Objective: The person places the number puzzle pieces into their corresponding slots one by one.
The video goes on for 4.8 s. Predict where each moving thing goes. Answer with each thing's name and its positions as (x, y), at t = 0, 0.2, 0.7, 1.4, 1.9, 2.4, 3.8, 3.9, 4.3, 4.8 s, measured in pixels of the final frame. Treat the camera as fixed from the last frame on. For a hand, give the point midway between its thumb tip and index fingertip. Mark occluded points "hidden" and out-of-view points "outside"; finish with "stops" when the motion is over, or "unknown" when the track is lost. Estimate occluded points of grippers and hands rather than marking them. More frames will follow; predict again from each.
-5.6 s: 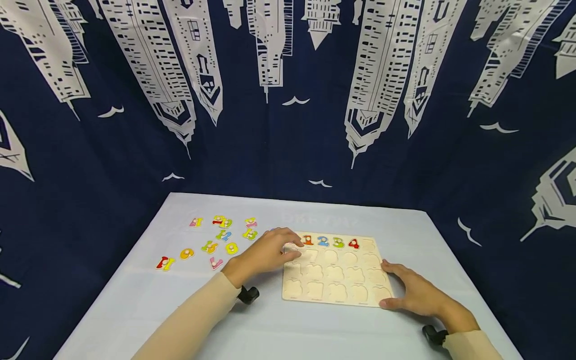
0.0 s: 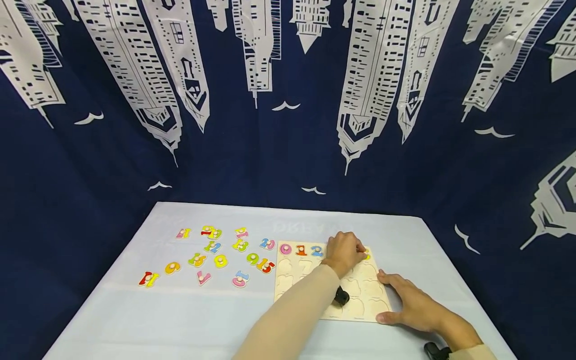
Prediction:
orange number 6 puzzle piece: (172, 267) (172, 267) (172, 267) (172, 267) (172, 267) (173, 268) (223, 261) (233, 262) (267, 263) (284, 266)
left hand: (371, 254) (371, 254) (358, 253) (283, 245) (212, 252) (183, 267) (233, 260) (242, 261) (275, 262) (294, 264)

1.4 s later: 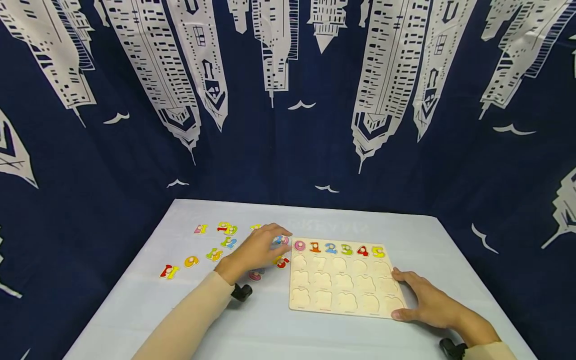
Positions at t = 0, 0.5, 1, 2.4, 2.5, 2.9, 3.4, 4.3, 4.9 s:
orange number 6 puzzle piece: (191, 261) (191, 261) (192, 261) (240, 256) (250, 257) (282, 259) (299, 262) stops
left hand: (298, 242) (229, 247) (202, 261) (250, 256) (258, 256) (291, 258) (309, 260) (307, 261) (285, 261)

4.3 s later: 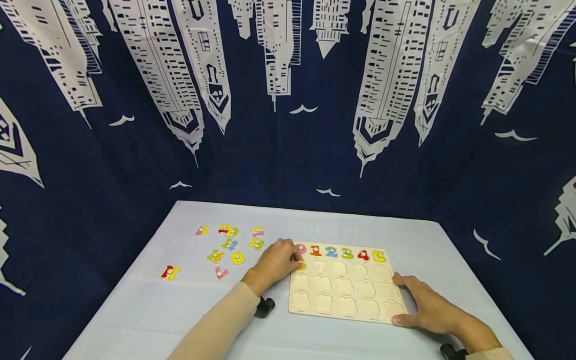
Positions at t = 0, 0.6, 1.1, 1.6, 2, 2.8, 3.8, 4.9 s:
pink number 7 puzzle piece: (221, 272) (221, 272) (221, 272) (221, 271) (220, 271) (219, 277) (269, 266) (320, 264)
left hand: (307, 264) (286, 263) (241, 264) (232, 273) (231, 276) (229, 277) (278, 264) (330, 261)

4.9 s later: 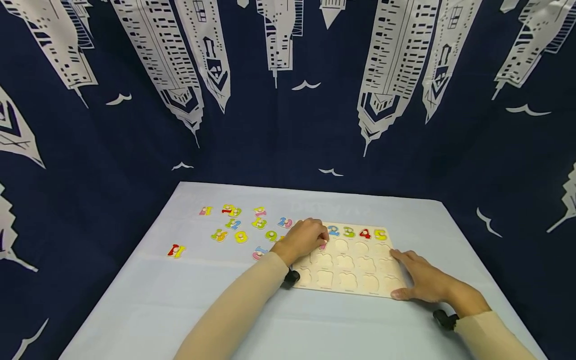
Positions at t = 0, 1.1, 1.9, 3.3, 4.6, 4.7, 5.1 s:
yellow number 8 puzzle piece: (241, 237) (241, 237) (241, 236) (286, 240) (342, 247) stops
left hand: (332, 242) (299, 235) (249, 236) (292, 238) (348, 244) stops

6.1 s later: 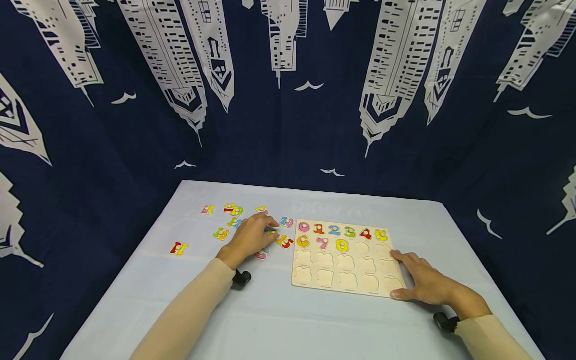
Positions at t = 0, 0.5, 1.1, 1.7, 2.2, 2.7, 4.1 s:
green number 9 puzzle piece: (273, 234) (272, 235) (275, 235) (311, 236) (347, 244) (361, 248) (362, 249)
left hand: (285, 231) (281, 233) (282, 233) (317, 235) (354, 243) (367, 247) (323, 246)

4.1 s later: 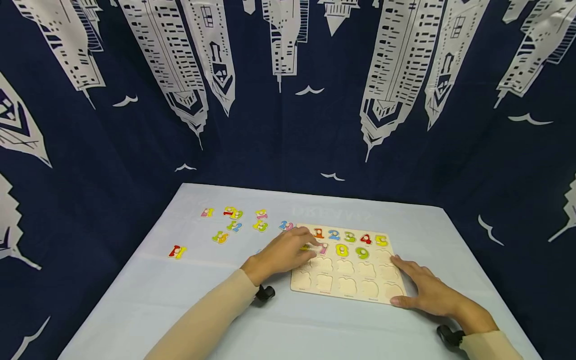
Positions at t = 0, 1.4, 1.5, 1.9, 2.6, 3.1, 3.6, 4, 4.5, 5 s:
blue and pink number 10 puzzle piece: hidden (260, 258) (260, 258) (260, 259) (292, 252) (342, 251) (377, 255) (385, 258) stops
left hand: (323, 251) (269, 260) (268, 261) (267, 259) (300, 252) (348, 249) (385, 255) (392, 257) (393, 257) (382, 252)

